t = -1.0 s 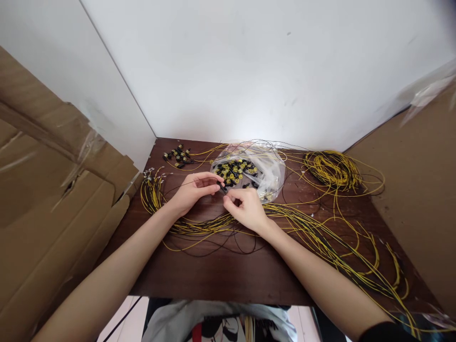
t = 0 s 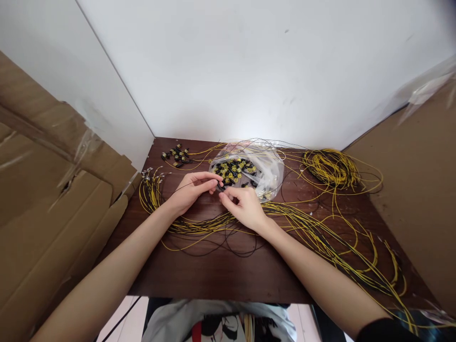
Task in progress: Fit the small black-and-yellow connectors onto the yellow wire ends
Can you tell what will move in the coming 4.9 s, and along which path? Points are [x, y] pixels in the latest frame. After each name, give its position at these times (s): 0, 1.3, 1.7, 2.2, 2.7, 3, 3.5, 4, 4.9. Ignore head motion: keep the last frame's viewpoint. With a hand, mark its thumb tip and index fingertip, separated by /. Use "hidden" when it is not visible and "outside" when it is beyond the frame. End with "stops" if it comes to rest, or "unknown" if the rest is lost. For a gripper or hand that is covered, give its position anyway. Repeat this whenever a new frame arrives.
left hand: [219, 183]/[223, 180] [216, 175]/[218, 179] [217, 180]/[217, 182] [221, 194]/[226, 182] [170, 202]/[176, 201] [180, 177]/[182, 177] [186, 198]/[189, 200] [191, 170]/[194, 169] [220, 189]/[224, 186]
right hand: [222, 195]/[226, 206] [235, 184]/[236, 199] [229, 185]/[228, 193] [230, 184]/[228, 184] [227, 186]/[226, 186] [223, 191]/[223, 191] [226, 188]/[224, 189] [229, 185]/[225, 188] [222, 191]/[222, 196]

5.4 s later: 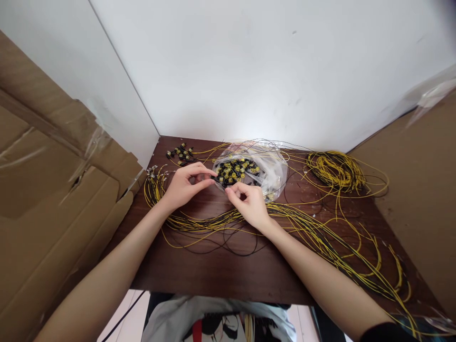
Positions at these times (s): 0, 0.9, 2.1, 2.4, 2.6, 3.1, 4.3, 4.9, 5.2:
small black-and-yellow connector: [215, 178] [204, 168] [210, 174] [206, 170] [201, 167] [200, 164] [225, 186] stops
left hand: [216, 181]/[219, 177] [203, 170]/[205, 166] [210, 177]/[213, 173] [208, 175]/[209, 168] [204, 170]/[204, 161] [201, 166]/[201, 159] [226, 189]/[227, 185] stops
right hand: [228, 190]/[230, 200] [229, 193]/[235, 207] [229, 199]/[233, 207] [229, 199]/[233, 207] [228, 200]/[234, 207] [228, 200]/[233, 208] [228, 189]/[227, 188] stops

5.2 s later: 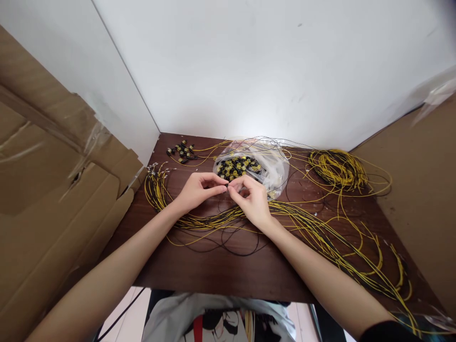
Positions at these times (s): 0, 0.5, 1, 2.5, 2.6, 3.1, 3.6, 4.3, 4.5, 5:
right hand: [231, 188]/[229, 189] [229, 188]/[228, 190] [232, 187]/[227, 187] [253, 174]/[247, 174] [249, 177]/[243, 176] [243, 183]/[238, 183] [232, 188]/[231, 185] stops

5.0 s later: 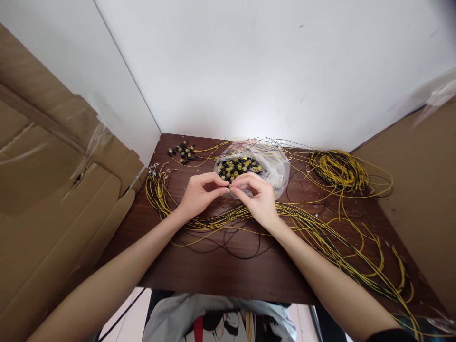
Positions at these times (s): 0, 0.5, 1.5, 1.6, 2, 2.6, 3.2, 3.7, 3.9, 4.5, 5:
small black-and-yellow connector: [229, 186] [229, 189] [221, 178] [221, 179] [221, 179] [227, 182] [229, 184] stops
thin black wire: [234, 256] [234, 255] [241, 265] [241, 266] [242, 267] [248, 278] [248, 281] stops
left hand: [231, 191]/[228, 189] [230, 192]/[227, 191] [225, 183]/[224, 176] [226, 185]/[222, 178] [225, 185]/[224, 178] [227, 186]/[229, 182] [230, 188]/[228, 184] [230, 190]/[229, 186] [230, 190]/[230, 186] [230, 192]/[230, 189] [231, 191]/[233, 185]
right hand: [233, 188]/[231, 189] [232, 190]/[231, 190] [248, 181]/[242, 179] [246, 182]/[239, 176] [245, 183]/[241, 179] [244, 181]/[232, 180] [236, 187]/[230, 185] [236, 189]/[229, 187] [237, 190]/[228, 187] [235, 192]/[226, 190] [235, 190]/[229, 187]

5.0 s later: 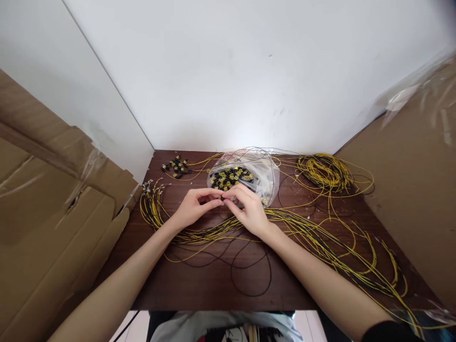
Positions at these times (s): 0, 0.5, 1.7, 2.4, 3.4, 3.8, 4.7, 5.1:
left hand: [224, 202]/[226, 196] [223, 203]/[225, 197] [223, 203]/[224, 198] [222, 203]/[222, 198] [224, 206]/[221, 200] [225, 207]/[217, 203] [223, 199]/[223, 202] [224, 201]/[223, 204]
right hand: [227, 200]/[222, 198] [228, 201]/[224, 199] [228, 201]/[224, 201] [225, 200]/[222, 200] [226, 200]/[223, 200] [219, 209]/[219, 198] stops

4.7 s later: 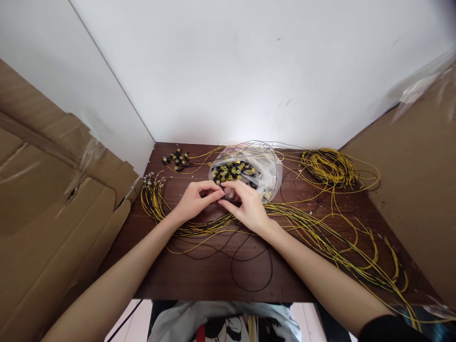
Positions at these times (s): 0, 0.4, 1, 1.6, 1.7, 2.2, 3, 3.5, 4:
left hand: [224, 193]/[224, 196] [225, 194]/[224, 198] [225, 195]/[224, 200] [224, 193]/[225, 197] [225, 194]/[226, 196] [226, 196]/[227, 196] [224, 195]/[224, 193] [224, 192]/[226, 189] [223, 190]/[226, 187]
right hand: [222, 201]/[220, 188] [222, 202]/[216, 190] [222, 202]/[217, 191] [222, 201]/[219, 188] [222, 200]/[220, 184] [223, 201]/[222, 194] [227, 197]/[223, 191] stops

